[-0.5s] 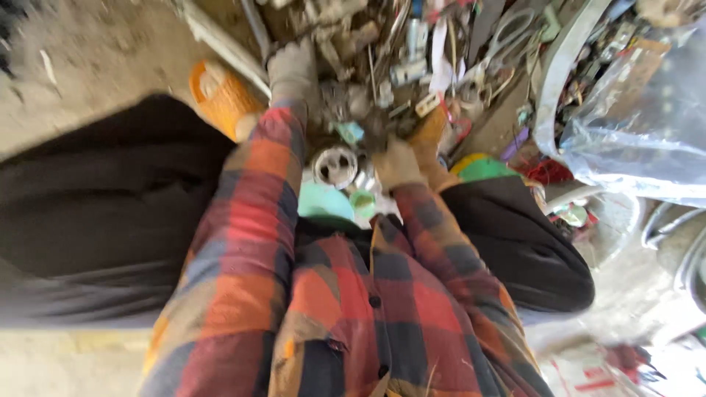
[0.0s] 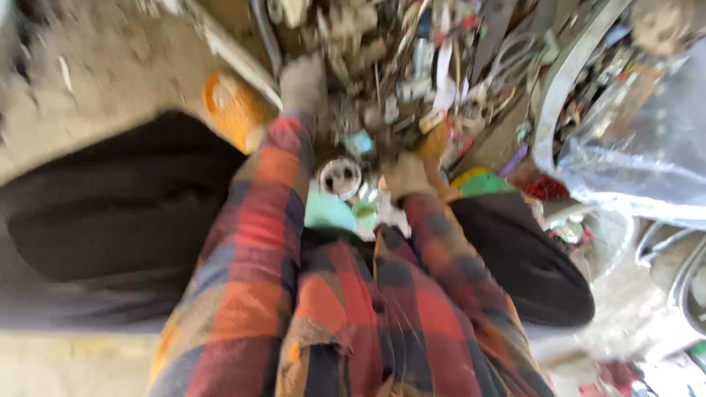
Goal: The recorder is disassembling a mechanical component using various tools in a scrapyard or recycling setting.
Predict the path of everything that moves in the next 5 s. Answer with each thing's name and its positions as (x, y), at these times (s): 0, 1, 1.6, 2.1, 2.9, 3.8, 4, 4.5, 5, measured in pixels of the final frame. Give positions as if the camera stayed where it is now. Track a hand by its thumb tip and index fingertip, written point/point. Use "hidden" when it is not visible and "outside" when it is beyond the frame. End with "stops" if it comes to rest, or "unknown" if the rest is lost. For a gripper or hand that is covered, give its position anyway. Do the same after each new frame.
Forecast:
metal hammer: (382, 139) (380, 59) (406, 116) (505, 91) (418, 85) (400, 66) (392, 106) (384, 109) (392, 104)
black and metal mechanical component: (344, 46) (337, 23) (359, 42) (371, 60) (360, 34) (346, 46) (353, 55) (356, 42) (355, 41)
left hand: (317, 88)/(315, 61) (321, 75)/(321, 53) (326, 68)/(324, 56) (365, 61)/(369, 56) (349, 77)/(316, 20) (321, 81)/(311, 23) (314, 70)/(309, 26) (320, 67)/(311, 12) (315, 52)/(307, 14)
right hand: (382, 159)/(393, 156) (393, 98)/(400, 97) (411, 157)/(411, 149) (458, 137)/(455, 141) (401, 134)/(404, 131) (394, 114)/(405, 108) (402, 147)/(408, 129) (408, 136)/(416, 132) (406, 120)/(421, 117)

